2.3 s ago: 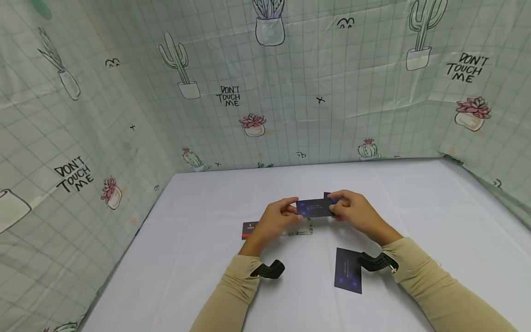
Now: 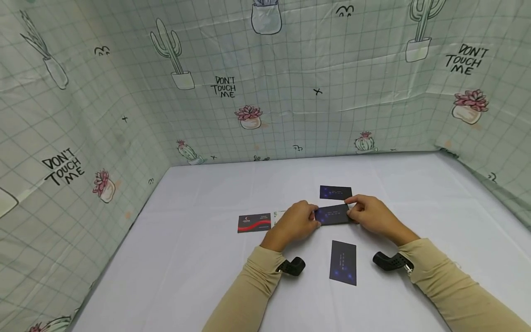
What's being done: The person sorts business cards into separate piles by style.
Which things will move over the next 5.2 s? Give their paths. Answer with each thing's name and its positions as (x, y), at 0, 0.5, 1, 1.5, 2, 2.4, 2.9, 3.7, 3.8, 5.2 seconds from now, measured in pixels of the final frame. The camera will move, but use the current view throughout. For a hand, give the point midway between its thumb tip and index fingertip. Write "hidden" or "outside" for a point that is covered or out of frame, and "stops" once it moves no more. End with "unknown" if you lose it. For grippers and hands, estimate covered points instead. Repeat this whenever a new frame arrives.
dark purple business card: (344, 262) (344, 262) (344, 262) (344, 262) (344, 262) (344, 262) (344, 262) (344, 262) (344, 262) (338, 237)
left hand: (320, 215) (323, 217) (321, 218) (322, 223) (331, 252) (332, 269) (331, 271) (330, 269) (330, 268) (327, 234)
right hand: (347, 206) (346, 207) (346, 207) (347, 208) (349, 220) (342, 232) (338, 239) (341, 240) (341, 239) (345, 217)

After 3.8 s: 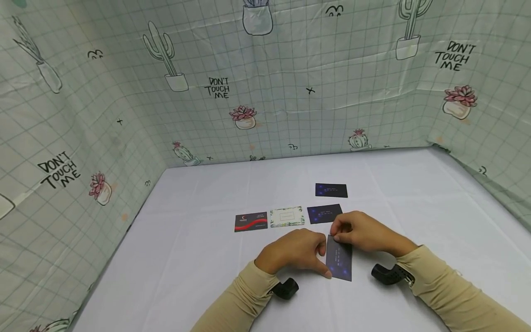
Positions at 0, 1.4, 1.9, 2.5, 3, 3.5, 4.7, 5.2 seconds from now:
dark purple business card: (339, 258) (333, 233) (330, 219) (329, 212) (326, 204) (326, 209) (324, 213) (325, 214)
left hand: (325, 264) (321, 231) (318, 216) (320, 214) (317, 205) (316, 209) (315, 211) (315, 205)
right hand: (335, 236) (339, 213) (339, 205) (341, 200) (340, 198) (340, 204) (339, 206) (343, 196)

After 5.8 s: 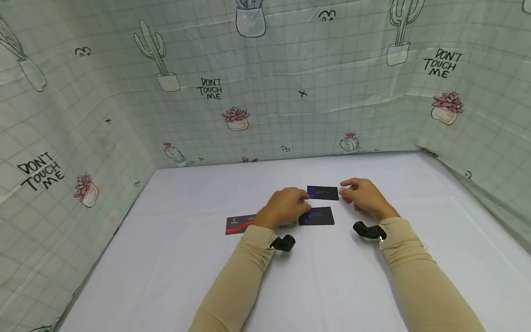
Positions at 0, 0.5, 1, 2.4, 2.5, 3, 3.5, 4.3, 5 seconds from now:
dark purple business card: (323, 193) (323, 193) (322, 193) (325, 191) (325, 191) (322, 193) (319, 199) (316, 208) (318, 214)
left hand: (310, 201) (311, 195) (311, 187) (313, 187) (313, 187) (310, 189) (306, 196) (303, 206) (305, 214)
right hand: (340, 188) (338, 192) (336, 193) (340, 193) (340, 193) (337, 192) (333, 197) (329, 206) (332, 210)

